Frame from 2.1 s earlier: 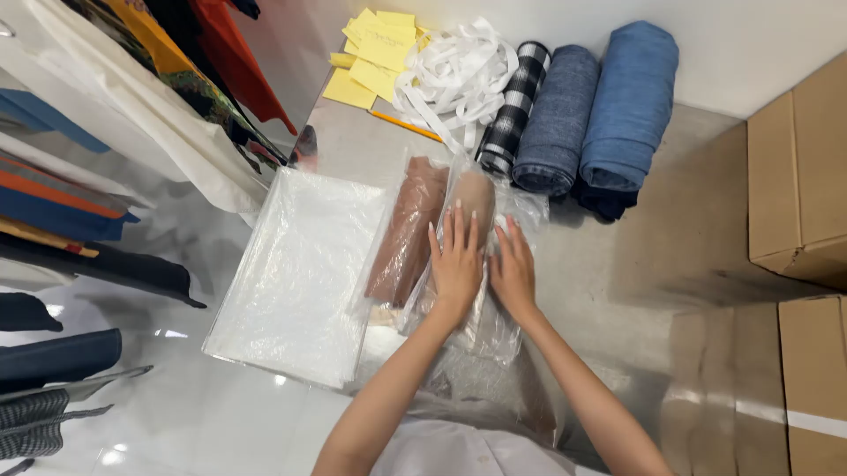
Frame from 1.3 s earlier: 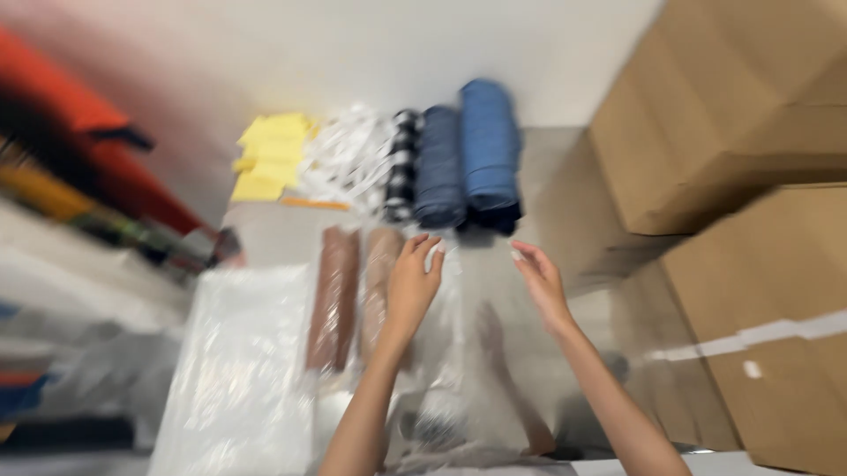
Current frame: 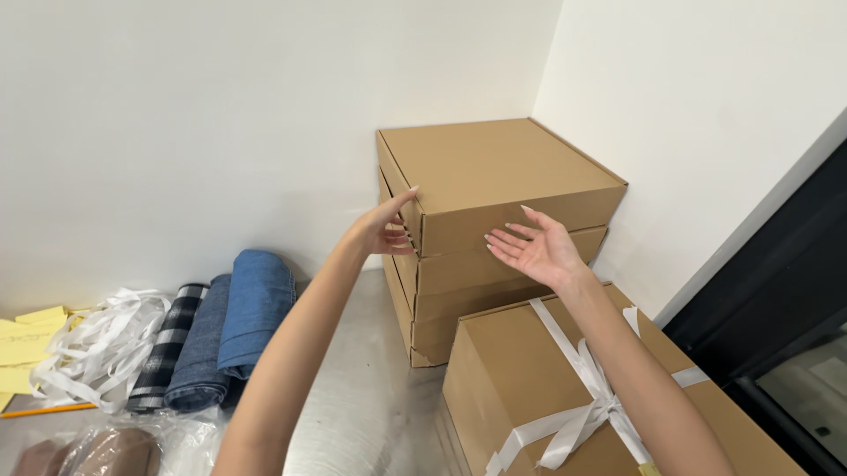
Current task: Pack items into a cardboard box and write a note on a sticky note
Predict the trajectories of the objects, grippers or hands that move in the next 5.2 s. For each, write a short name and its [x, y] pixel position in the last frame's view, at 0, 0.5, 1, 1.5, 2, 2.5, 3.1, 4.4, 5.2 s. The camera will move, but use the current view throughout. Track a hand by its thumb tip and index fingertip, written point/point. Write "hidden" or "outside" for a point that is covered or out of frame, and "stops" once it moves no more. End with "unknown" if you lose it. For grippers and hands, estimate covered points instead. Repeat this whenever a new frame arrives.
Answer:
brown cardboard mailer box: [498, 178] [497, 180] [496, 171] [344, 236] [317, 430] outside outside [320, 407] [334, 429]
left hand: [417, 191]/[403, 225] [417, 184]/[400, 222] [411, 175]/[403, 211] [130, 382]/[191, 366] outside outside outside [148, 347]/[146, 337] [163, 376]/[169, 393]
right hand: [527, 209]/[513, 228] [512, 218]/[507, 238] [511, 222]/[501, 230] [414, 323]/[414, 327] outside outside outside [454, 344]/[453, 325] [434, 339]/[433, 318]

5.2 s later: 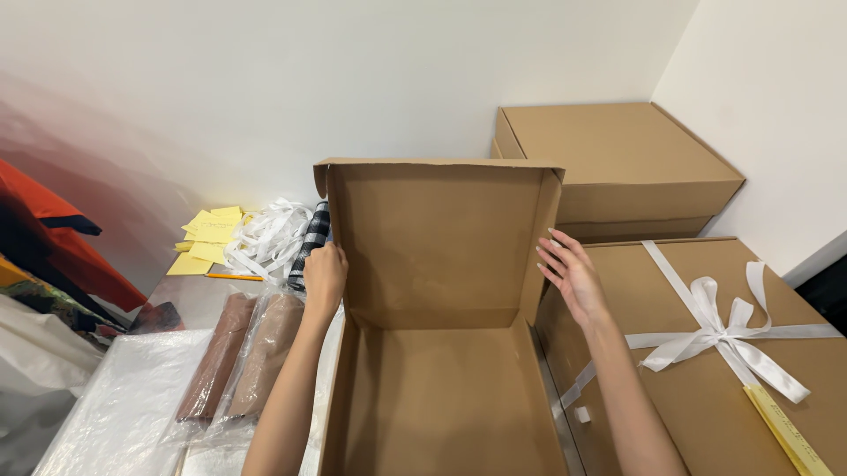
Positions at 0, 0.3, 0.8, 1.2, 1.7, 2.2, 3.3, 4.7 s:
beige rolled garment in clear bag: [266, 357] [266, 357] [266, 357] [266, 357] [266, 357] [255, 353] [229, 400] [448, 363]
left hand: [332, 248]/[334, 262] [329, 262]/[331, 278] [338, 273]/[324, 278] [289, 382]/[288, 399] [201, 432]/[208, 448] [227, 386]/[220, 381] [215, 438]/[224, 412] [437, 407]/[448, 389]
right hand: [555, 246]/[553, 232] [553, 249]/[560, 242] [551, 263]/[553, 254] [475, 316]/[469, 304] [317, 382]/[315, 375] [316, 388]/[346, 377] [296, 396]/[312, 377] [496, 386]/[495, 384]

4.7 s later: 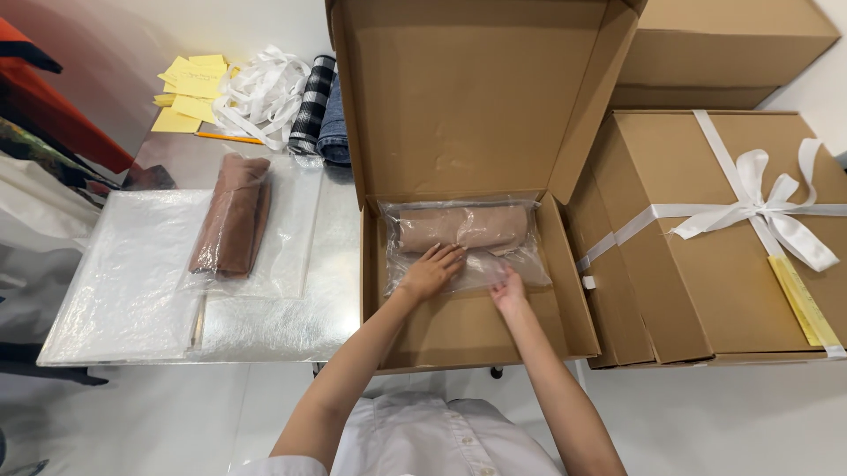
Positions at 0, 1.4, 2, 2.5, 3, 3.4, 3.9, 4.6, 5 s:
reddish-brown rolled garment in clear bag: [238, 218] [238, 218] [238, 218] [240, 216] [246, 228] [293, 272] [467, 300] [475, 278] [472, 277]
left hand: [452, 276]/[464, 261] [345, 264]/[347, 258] [220, 263]/[210, 305] [219, 228]/[219, 260] [209, 239]/[194, 255] [211, 328]/[242, 311] [394, 295]/[381, 272] [416, 276]/[381, 250] [463, 317]/[450, 250]
right hand: [506, 264]/[504, 262] [377, 253]/[389, 226] [326, 215]/[355, 196] [347, 218]/[372, 204] [378, 228]/[374, 222] [395, 214]/[356, 229] [545, 250]/[536, 260] [519, 261]/[543, 254] [487, 307]/[490, 246]

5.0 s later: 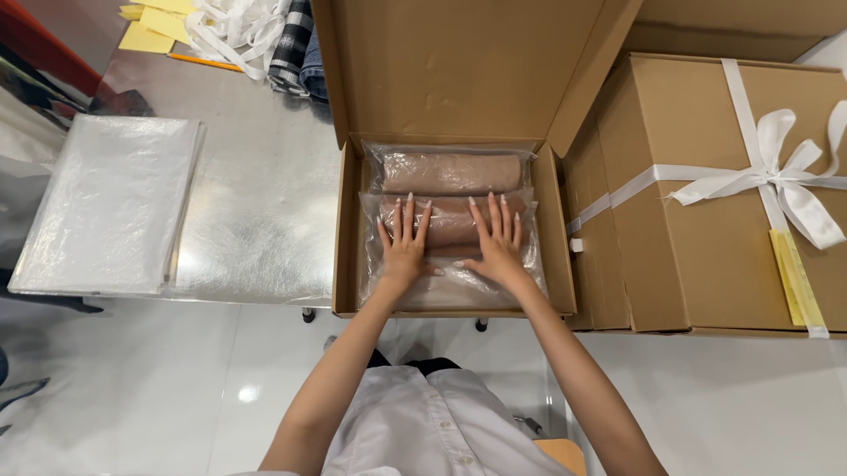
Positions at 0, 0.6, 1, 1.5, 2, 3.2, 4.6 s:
brown cardboard mailer box: [453, 148] [453, 148] [453, 148] [453, 148] [453, 148] [453, 148] [446, 189]
left hand: [438, 275]/[429, 205] [371, 228]/[356, 186] [325, 200]/[322, 195] [201, 178]/[210, 179] [144, 129]/[153, 132] [197, 163]/[187, 161] [329, 177]/[333, 166]
right hand: [463, 266]/[471, 203] [495, 232]/[510, 204] [417, 199]/[412, 184] [278, 165]/[279, 157] [222, 137]/[229, 129] [208, 144]/[217, 141] [559, 161]/[595, 143]

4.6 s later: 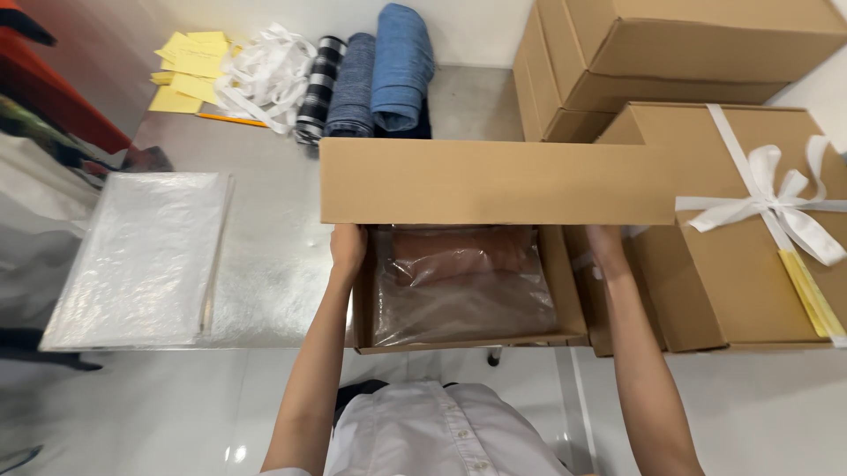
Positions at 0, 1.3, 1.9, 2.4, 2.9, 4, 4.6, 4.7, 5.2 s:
brown cardboard mailer box: [476, 225] [391, 230] [390, 220] [397, 232] [397, 233] [399, 217] [395, 216] [417, 207] [417, 207]
left hand: [361, 219]/[363, 209] [252, 267]/[268, 264] [294, 304]/[299, 292] [271, 309]/[284, 282] [287, 295]/[279, 289] [292, 294]/[288, 297] [307, 273]/[276, 286] [294, 273]/[268, 274] [149, 282]/[168, 272]
right hand: [585, 195]/[613, 178] [522, 255]/[506, 247] [494, 292]/[476, 278] [490, 279]/[473, 265] [477, 288]/[475, 269] [382, 299]/[354, 272] [362, 292]/[350, 272] [352, 281]/[346, 270] [256, 230]/[248, 233]

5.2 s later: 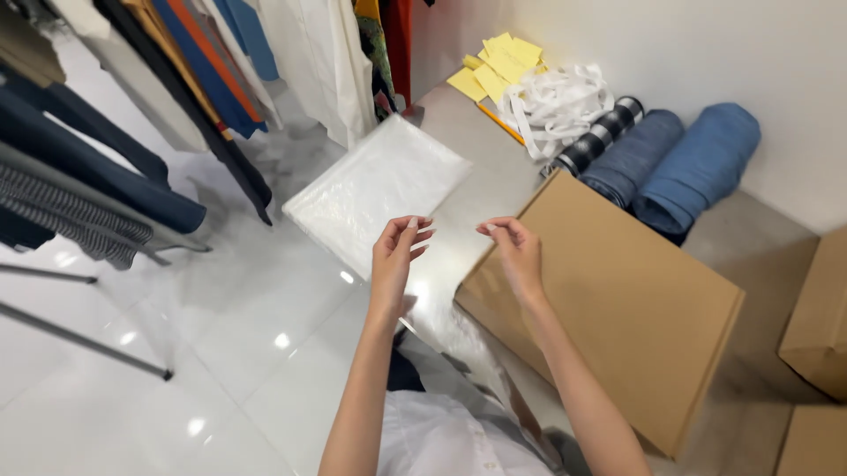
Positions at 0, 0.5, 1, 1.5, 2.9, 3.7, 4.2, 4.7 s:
yellow pencil: [500, 123] [500, 123] [497, 132] [550, 143] [527, 131] [535, 127] stops
left hand: [414, 220]/[425, 220] [376, 78]/[388, 87] [382, 42]/[392, 51] [465, 77]/[469, 84] [497, 78]/[496, 72] [504, 84]/[505, 84] [503, 88]/[502, 92] [506, 85]/[503, 83]
right hand: [491, 227]/[483, 225] [510, 140]/[510, 129] [516, 147]/[517, 132] [548, 140]/[579, 124] [518, 128]/[523, 132] [529, 122]/[528, 128] stops

